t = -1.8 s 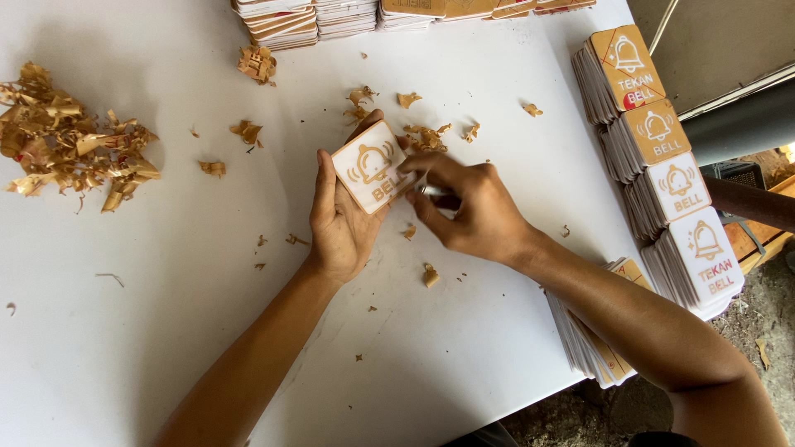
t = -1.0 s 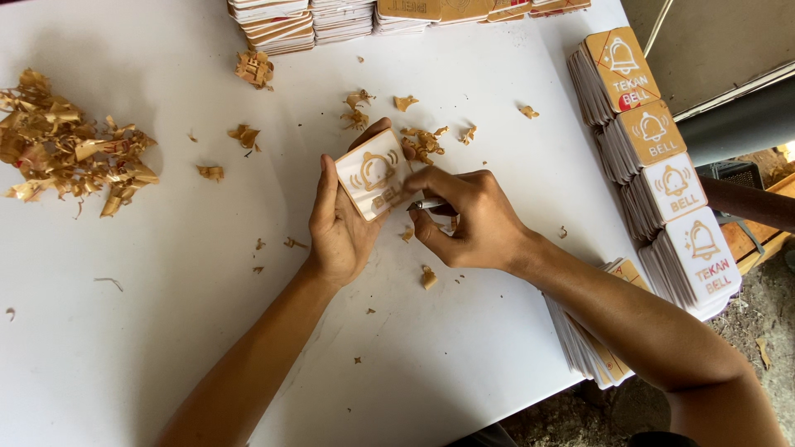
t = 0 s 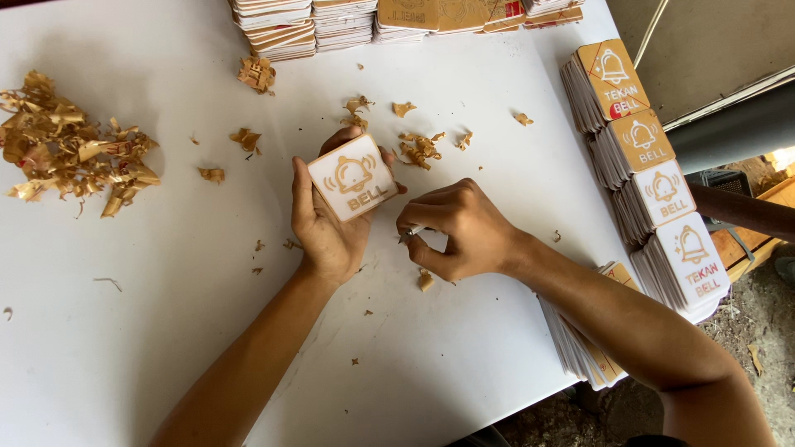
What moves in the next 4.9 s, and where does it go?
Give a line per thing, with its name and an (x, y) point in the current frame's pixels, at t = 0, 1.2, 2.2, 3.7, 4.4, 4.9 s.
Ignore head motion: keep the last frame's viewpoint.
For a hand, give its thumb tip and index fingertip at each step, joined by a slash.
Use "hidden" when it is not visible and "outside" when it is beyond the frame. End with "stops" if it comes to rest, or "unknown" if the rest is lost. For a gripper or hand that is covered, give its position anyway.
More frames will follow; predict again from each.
square white BELL sign: (353, 178) (533, 179) (699, 197) hidden (678, 195) (678, 195)
rectangular TEKAN BELL sign with brown masking paper: (502, 12) (502, 12) (502, 12) (548, 28) (400, 193) (413, 195)
slim metal craft knife: (416, 231) (546, 174) hidden (569, 63) (449, 187) hidden
left hand: (291, 156)/(349, 126) (417, 214)/(442, 154) (415, 205)/(448, 194) (411, 196)/(446, 203) (384, 181)/(398, 155) (371, 161)/(402, 125)
right hand: (407, 238)/(403, 234) (515, 231)/(545, 164) (659, 216)/(719, 177) (565, 60)/(574, 53) (446, 214)/(426, 187) (444, 198)/(420, 189)

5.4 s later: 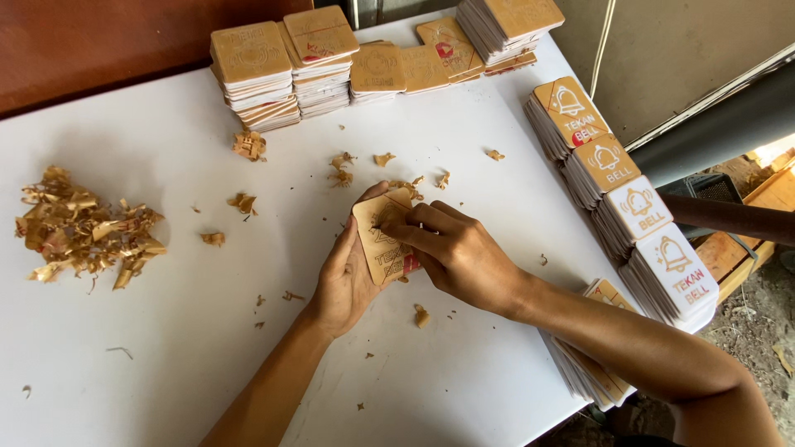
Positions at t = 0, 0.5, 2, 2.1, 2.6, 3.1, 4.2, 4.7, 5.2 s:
rectangular TEKAN BELL sign with brown masking paper: (389, 236) (385, 232) (391, 224) (392, 225) (395, 231) (372, 222) (382, 224) (353, 220) (380, 230)
slim metal craft knife: hidden hidden (397, 234) (399, 235) (403, 224) (432, 183) (408, 208) (427, 193) (428, 220)
left hand: (348, 212)/(381, 178) (349, 213)/(378, 181) (402, 248)/(400, 186) (398, 246)/(398, 188) (398, 252)/(385, 189) (372, 241)/(350, 186) (385, 256)/(369, 191) (359, 243)/(339, 187) (343, 224)/(369, 179)
right hand: (412, 240)/(391, 235) (405, 246)/(386, 238) (397, 236)/(382, 229) (399, 237)/(382, 227) (404, 227)/(379, 209) (437, 196)/(423, 172) (418, 219)/(397, 194) (436, 201)/(420, 179) (413, 233)/(406, 175)

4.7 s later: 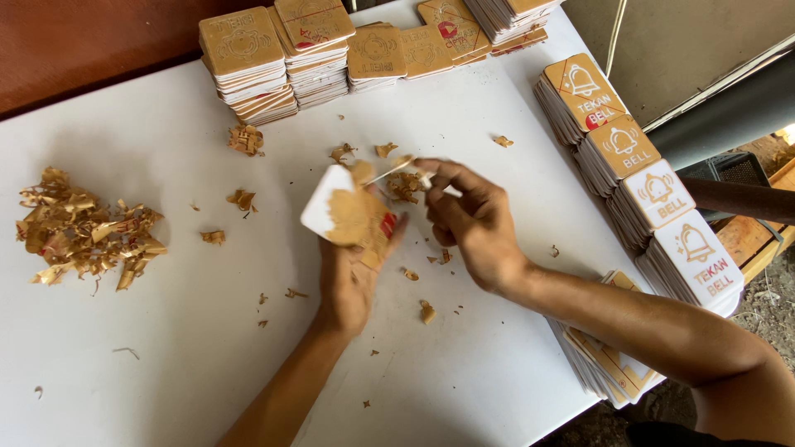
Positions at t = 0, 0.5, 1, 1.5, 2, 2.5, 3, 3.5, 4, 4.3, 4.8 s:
rectangular TEKAN BELL sign with brown masking paper: (349, 216) (375, 227) (380, 237) (329, 225) (291, 224) (346, 221) (373, 229) (352, 220) (333, 214) (355, 219) (351, 220)
slim metal craft knife: (429, 184) (430, 214) (438, 219) (439, 263) (470, 264) (433, 235) (415, 232) (432, 254) (426, 210) (418, 235) (423, 262)
left hand: (358, 238)/(336, 180) (339, 221)/(367, 171) (346, 225)/(388, 183) (283, 220)/(311, 177) (240, 245)/(265, 190) (297, 229)/(311, 174) (348, 233)/(353, 175) (338, 227)/(325, 165) (294, 229)/(291, 178) (327, 231)/(311, 184) (344, 232)/(312, 185)
right hand: (438, 192)/(420, 169) (414, 227)/(405, 166) (414, 224)/(412, 225) (408, 288)/(405, 291) (471, 303)/(474, 308) (406, 245)/(399, 235) (408, 233)/(400, 219) (411, 248)/(413, 242) (424, 229)/(418, 218) (410, 228)/(393, 214) (412, 257)/(401, 249)

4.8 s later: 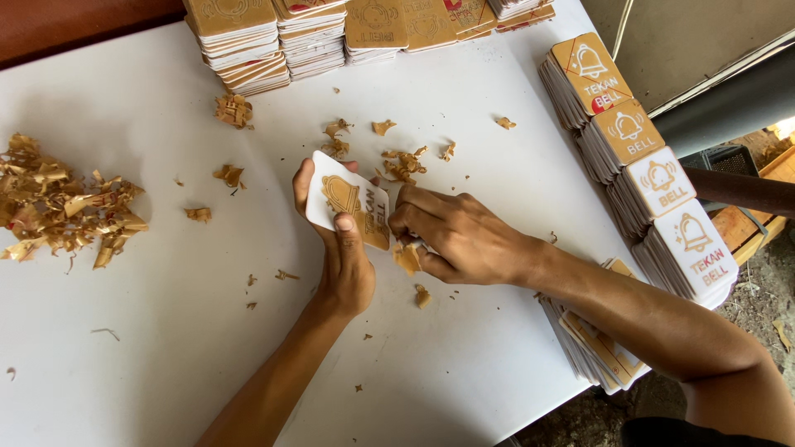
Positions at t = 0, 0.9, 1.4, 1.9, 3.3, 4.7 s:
rectangular TEKAN BELL sign with brown masking paper: (348, 201) (346, 197) (370, 209) (383, 216) (408, 230) (395, 223)
slim metal craft knife: (422, 247) (446, 212) (432, 267) (432, 252) (445, 247) (515, 173)
left hand: (340, 213)/(306, 162) (323, 206)/(301, 160) (343, 210)/(352, 168) (365, 215)/(378, 170) (423, 279)/(411, 169) (404, 263)/(392, 155)
right hand: (411, 241)/(400, 232) (441, 207)/(444, 210) (403, 263)/(406, 257) (395, 271)/(413, 266) (419, 240)/(439, 239) (484, 153)/(514, 170)

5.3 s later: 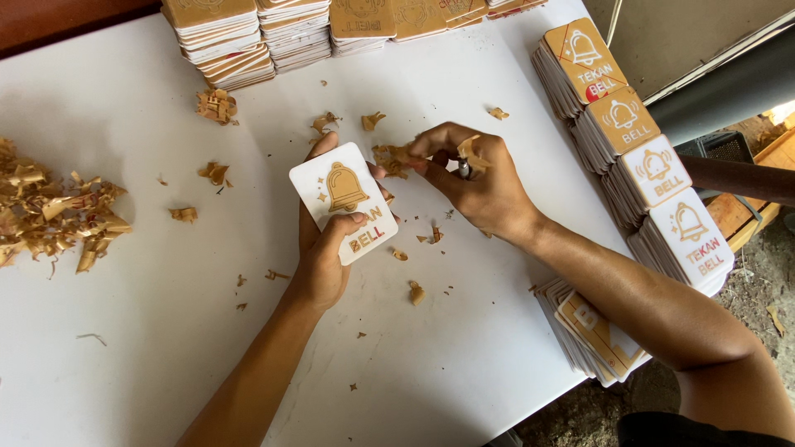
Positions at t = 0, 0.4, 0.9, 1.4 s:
slim metal craft knife: (462, 166) (456, 165) (401, 206) (402, 236)
left hand: (359, 215)/(337, 137) (305, 189)/(329, 139) (279, 185)/(310, 136) (269, 195)/(315, 133)
right hand: (417, 162)/(412, 154) (407, 185)/(415, 138) (407, 208)/(383, 198) (406, 232)/(384, 242)

